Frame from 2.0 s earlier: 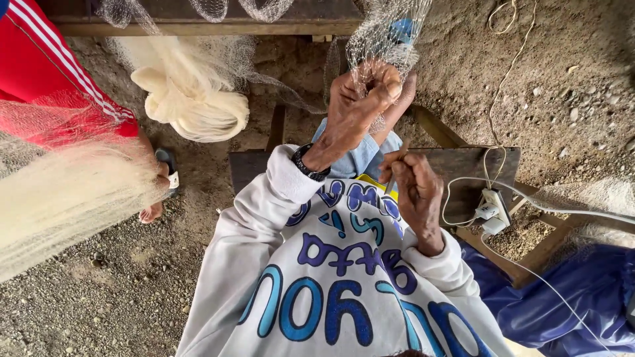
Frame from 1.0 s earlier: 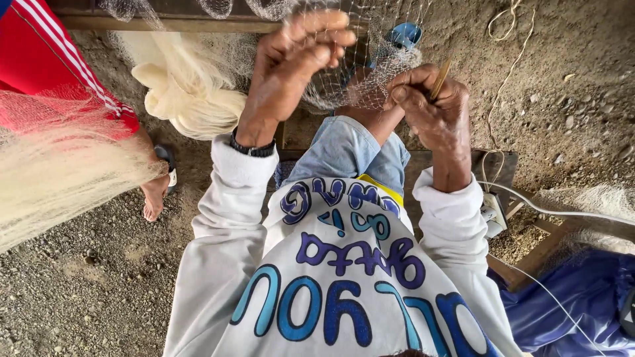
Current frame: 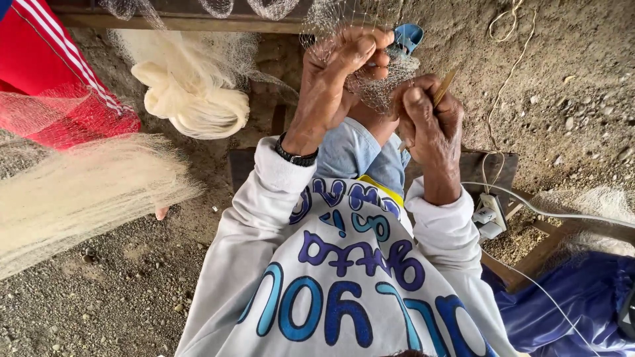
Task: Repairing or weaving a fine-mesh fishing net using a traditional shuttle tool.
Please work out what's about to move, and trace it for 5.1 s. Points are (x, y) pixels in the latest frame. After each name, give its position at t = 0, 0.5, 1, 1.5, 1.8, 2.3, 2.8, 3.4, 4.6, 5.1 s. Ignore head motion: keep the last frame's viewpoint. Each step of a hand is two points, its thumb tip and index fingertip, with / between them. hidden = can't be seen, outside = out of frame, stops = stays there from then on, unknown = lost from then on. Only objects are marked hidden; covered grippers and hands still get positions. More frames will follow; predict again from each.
silvery fine-mesh fishing net: (362, 48) (360, 44) (357, 43) (342, 37) (335, 40) (347, 38) (347, 39) (355, 42) (350, 43) (340, 28)
wooden netting shuttle: (440, 93) (425, 105) (415, 108) (459, 131) (457, 158) (474, 197) (480, 262) (407, 116) hidden (532, 153)
left hand: (368, 49)/(389, 40) (363, 53)/(377, 54) (359, 53)/(368, 62) (360, 71)/(364, 86) (351, 67)/(366, 69) (362, 59)/(374, 70) (366, 58)/(377, 68) (379, 71)/(393, 74) (378, 82)/(384, 79) (375, 61)/(372, 52)
right hand: (413, 92)/(407, 105) (388, 108)/(392, 107) (380, 110)/(387, 113) (458, 115)/(439, 110) (476, 153)/(450, 142) (492, 205)/(480, 192) (461, 243)/(456, 239) (405, 115)/(408, 114) unknown

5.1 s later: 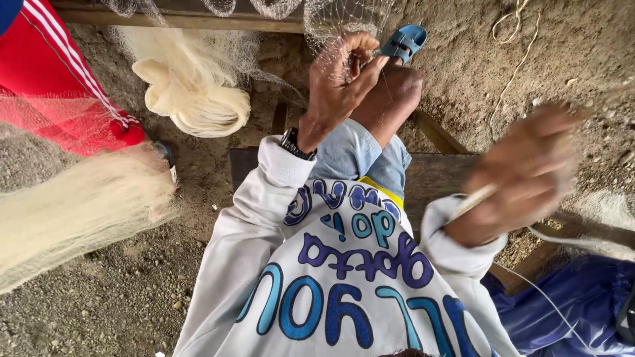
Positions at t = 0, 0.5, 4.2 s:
silvery fine-mesh fishing net: (344, 27) (372, 36) (359, 38)
wooden netting shuttle: (536, 157) (451, 91) (391, 207)
left hand: (379, 61)/(377, 52) (389, 63)/(404, 62) (379, 80)/(382, 71)
right hand: (574, 145)/(590, 134) (431, 72)/(431, 73) (399, 206)/(391, 200)

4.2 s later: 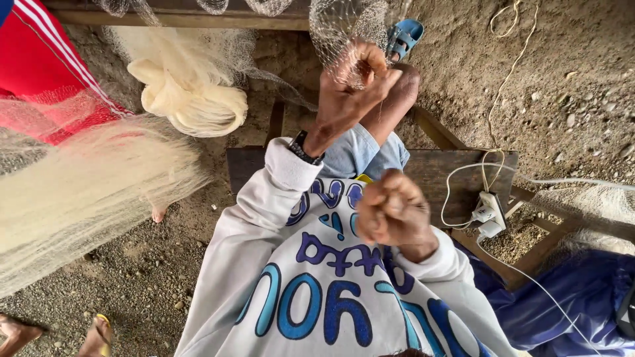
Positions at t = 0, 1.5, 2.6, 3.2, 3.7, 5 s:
silvery fine-mesh fishing net: (349, 35) (359, 30) (347, 24) (306, 27) (316, 22) (317, 23)
wooden netting shuttle: (382, 206) (390, 186) (530, 299) (463, 115) (485, 10) (383, 100)
left hand: (371, 76)/(374, 68) (374, 77)/(393, 72) (366, 55)/(378, 42) (335, 53)/(355, 38) (346, 58)/(362, 45) (338, 49)/(354, 45)
right hand: (390, 206)/(382, 200) (395, 195)/(421, 174) (524, 271)/(492, 283) (469, 109)/(465, 104) (455, 12)/(448, 11) (383, 136)/(387, 149)

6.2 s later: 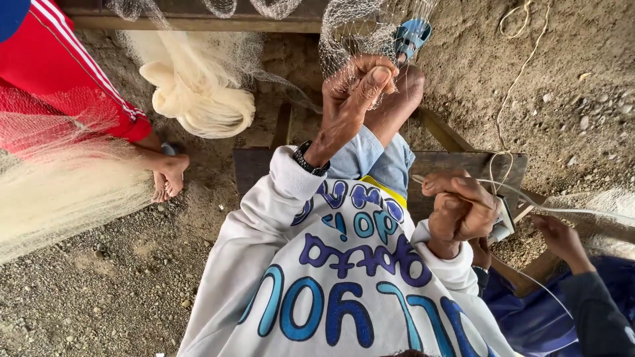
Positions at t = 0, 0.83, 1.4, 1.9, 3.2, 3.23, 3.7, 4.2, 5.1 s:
silvery fine-mesh fishing net: (359, 42) (356, 43) (362, 42) (359, 33) (376, 32) (375, 33) (365, 34) (368, 40) (387, 39)
wooden netting shuttle: (451, 193) (428, 220) (287, 235) (470, 30) (415, 54) (415, 54) (437, 176) (429, 149) (407, 126)
left hand: (383, 75)/(394, 70) (366, 78)/(362, 83) (331, 118)/(359, 68) (363, 73)/(368, 71) (388, 71)/(396, 57) (380, 87)/(396, 66) (364, 72)/(374, 65) (377, 71)/(373, 75) (409, 81)/(406, 89)
right hand: (455, 202)/(457, 183) (421, 212)/(415, 211) (280, 254)/(255, 241) (462, 29)/(465, 23) (421, 60)/(417, 53) (419, 58)/(414, 53) (431, 206)/(441, 199) (454, 137)/(438, 130) (406, 126)/(400, 119)

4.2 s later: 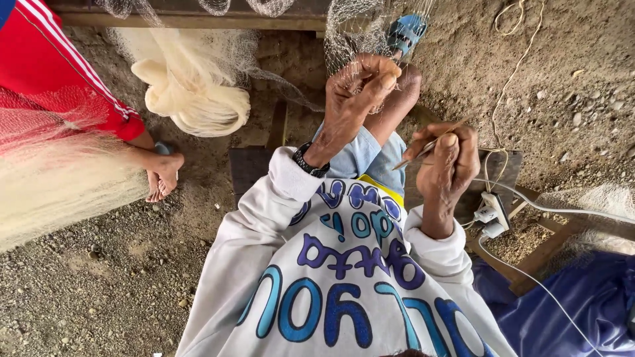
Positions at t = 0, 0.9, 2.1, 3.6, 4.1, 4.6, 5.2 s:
silvery fine-mesh fishing net: (362, 38) (382, 40) (377, 41) (368, 45) (350, 46) (360, 25) (362, 28)
wooden netting shuttle: (425, 151) (403, 127) (442, 129) (392, 157) (364, 157) (472, 76) (448, 30)
left hand: (372, 70)/(368, 74) (404, 82)/(401, 90) (387, 75)/(394, 74) (424, 83)/(398, 90) (367, 80)/(363, 77) (394, 64)/(387, 72) (406, 71)/(372, 76)
right hand: (450, 138)/(433, 132) (402, 127)/(396, 119) (442, 132)/(447, 118) (389, 159)/(384, 150) (360, 161)/(359, 157) (458, 64)/(473, 55) (451, 21)/(445, 11)

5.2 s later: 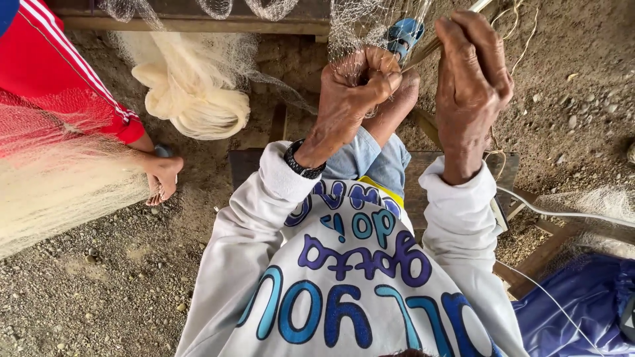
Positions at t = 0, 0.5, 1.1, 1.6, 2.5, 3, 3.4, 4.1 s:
silvery fine-mesh fishing net: (362, 34) (357, 26) (358, 28) (335, 22) (347, 25) (343, 26) (342, 27) (348, 21)
wooden netting shuttle: (446, 36) (509, 41) (450, 59) (590, 3) (447, 28) (418, 30) (415, 37) (409, 101)
left hand: (406, 75)/(372, 80) (389, 65)/(390, 72) (390, 68)/(389, 75) (354, 62)/(355, 65) (371, 67)/(370, 77) (376, 68)/(374, 71) (375, 71)/(373, 71) (381, 57)/(371, 61)
right hand: (449, 27)/(444, 17) (583, 18)/(592, 3) (456, 58)/(455, 52) outside (454, 26)/(449, 22) (411, 28)/(410, 25) (413, 32)/(414, 30) (410, 96)/(419, 109)

